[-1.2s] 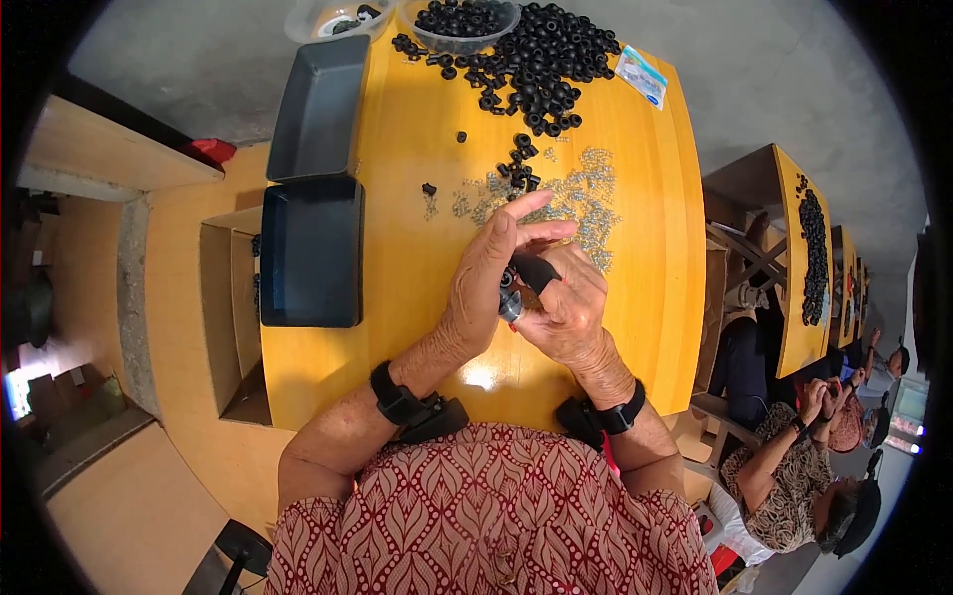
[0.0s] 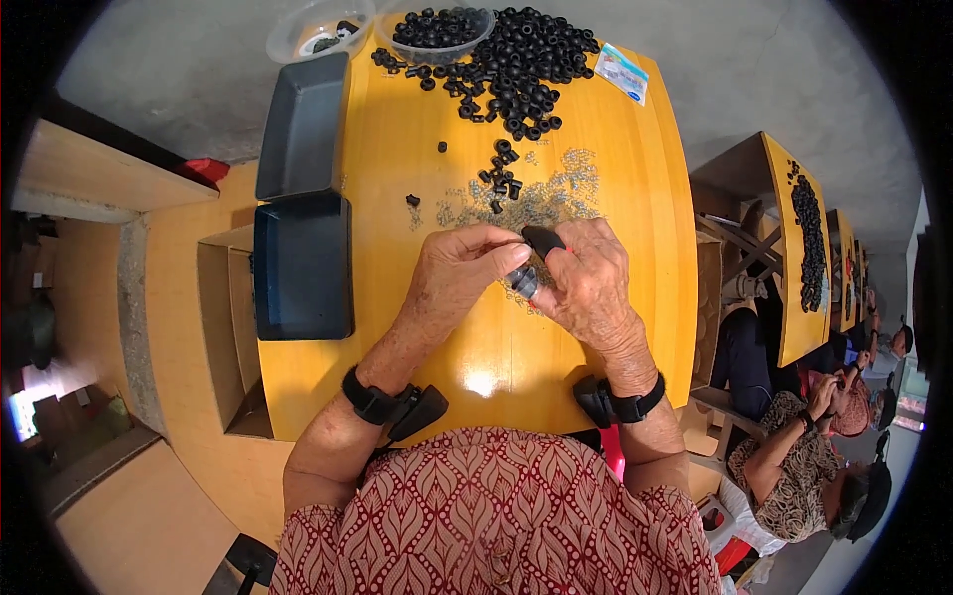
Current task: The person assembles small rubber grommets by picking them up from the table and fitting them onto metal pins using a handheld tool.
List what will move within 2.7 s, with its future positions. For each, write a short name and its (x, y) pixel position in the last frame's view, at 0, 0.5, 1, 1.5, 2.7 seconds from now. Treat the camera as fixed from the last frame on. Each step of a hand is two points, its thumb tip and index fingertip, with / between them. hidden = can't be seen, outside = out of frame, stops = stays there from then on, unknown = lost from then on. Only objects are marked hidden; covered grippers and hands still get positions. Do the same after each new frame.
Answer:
grey and red handheld tool: (526, 283) (502, 305) (500, 318) (549, 288) (584, 287)
black rubber grommet: hidden (497, 279) (522, 269) (549, 258) (536, 255)
left hand: (519, 251)/(520, 252) (489, 210)/(523, 198) (496, 218)/(545, 210) (530, 259)/(538, 254) (533, 266)/(539, 246)
right hand: (530, 274)/(552, 264) (499, 290)/(527, 284) (505, 312)/(523, 300) (539, 267)/(564, 244) (555, 283)/(563, 253)

